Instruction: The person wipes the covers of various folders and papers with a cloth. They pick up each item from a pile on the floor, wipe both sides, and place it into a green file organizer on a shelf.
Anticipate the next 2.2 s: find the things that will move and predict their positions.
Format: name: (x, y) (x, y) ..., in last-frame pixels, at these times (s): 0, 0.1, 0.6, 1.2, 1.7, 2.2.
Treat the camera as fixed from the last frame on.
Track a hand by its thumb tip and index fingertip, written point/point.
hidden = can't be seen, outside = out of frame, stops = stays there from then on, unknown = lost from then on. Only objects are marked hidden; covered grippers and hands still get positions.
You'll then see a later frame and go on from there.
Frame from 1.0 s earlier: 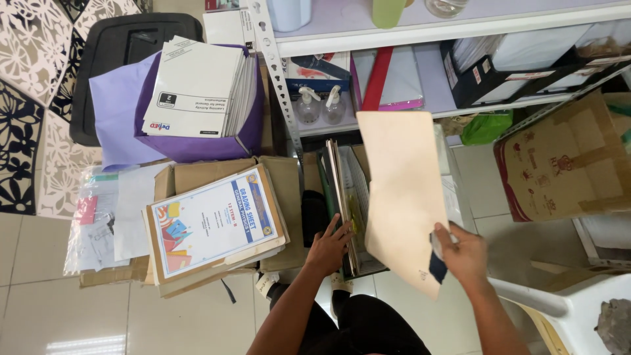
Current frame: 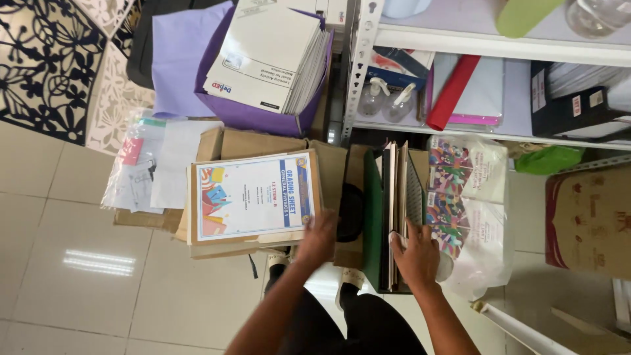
brown folder with grading sheet cover: (254, 197) (250, 200) (265, 203) (254, 221) (250, 199) (250, 194)
gray and navy cloth: (440, 265) (416, 253) (309, 257) (308, 288) (351, 280) (244, 231)
left hand: (331, 240)/(335, 216) (299, 214)/(303, 197) (267, 210)/(259, 173) (253, 212)/(257, 203) (207, 215)/(208, 200) (222, 229)/(222, 210)
right hand: (393, 235)/(407, 219) (368, 230)/(381, 213) (310, 233)/(338, 224) (324, 259)/(322, 270) (354, 259)/(363, 259) (229, 243)/(238, 219)

